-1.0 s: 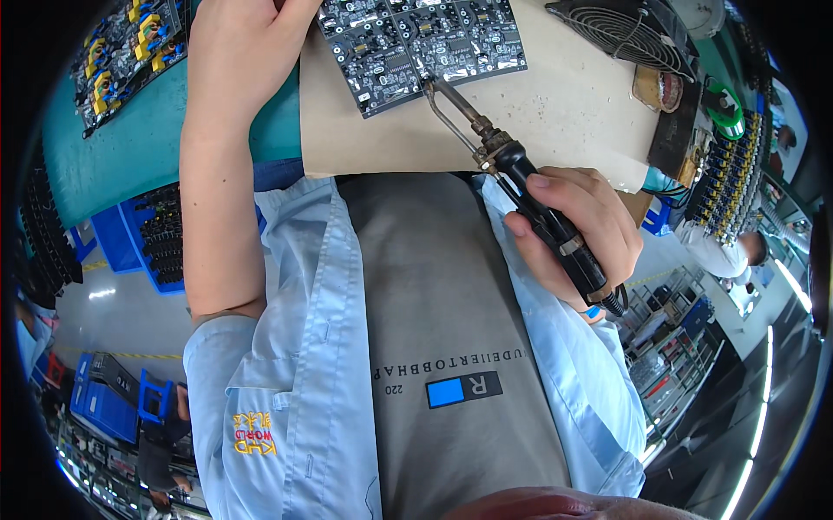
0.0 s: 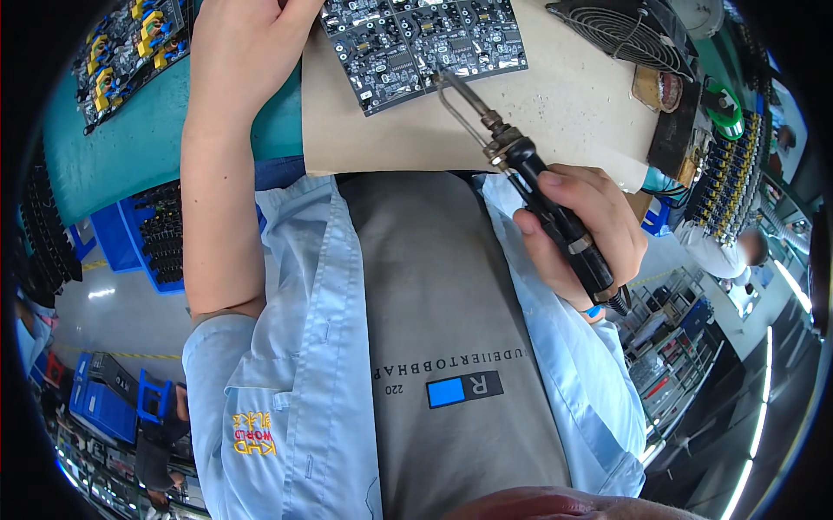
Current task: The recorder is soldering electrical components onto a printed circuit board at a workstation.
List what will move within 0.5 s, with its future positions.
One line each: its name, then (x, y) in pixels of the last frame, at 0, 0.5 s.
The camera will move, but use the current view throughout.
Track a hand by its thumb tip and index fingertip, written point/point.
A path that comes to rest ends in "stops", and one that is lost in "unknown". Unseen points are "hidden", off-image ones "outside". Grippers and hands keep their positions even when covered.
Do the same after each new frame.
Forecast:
black soldering iron with solder feed tube: (538, 190) (519, 209)
left hand: outside (313, 1)/(306, 2)
right hand: (508, 216)/(532, 180) (500, 237)/(519, 201)

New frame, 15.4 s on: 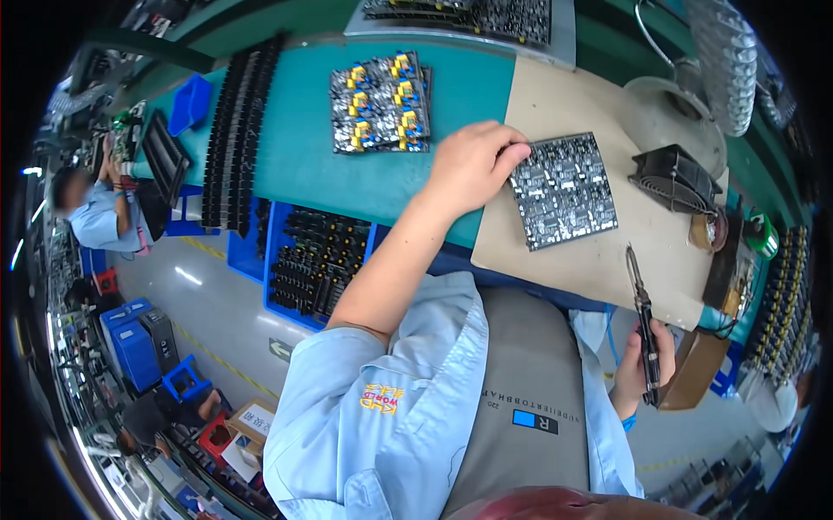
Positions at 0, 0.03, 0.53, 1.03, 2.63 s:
black soldering iron with solder feed tube: (644, 318) (648, 320) (685, 288) (688, 281) (682, 277)
black circuit board panel, solder side up: (562, 190) (562, 190) (557, 182) (553, 178) (551, 176)
left hand: (523, 152)/(521, 147) (522, 151)/(520, 146) (515, 136)/(515, 138) (513, 133)/(513, 134) (510, 131)/(509, 133)
right hand: (632, 334)/(650, 323) (637, 333)/(653, 323) (678, 297)/(690, 282) (679, 290)/(691, 273) (676, 288)/(687, 271)

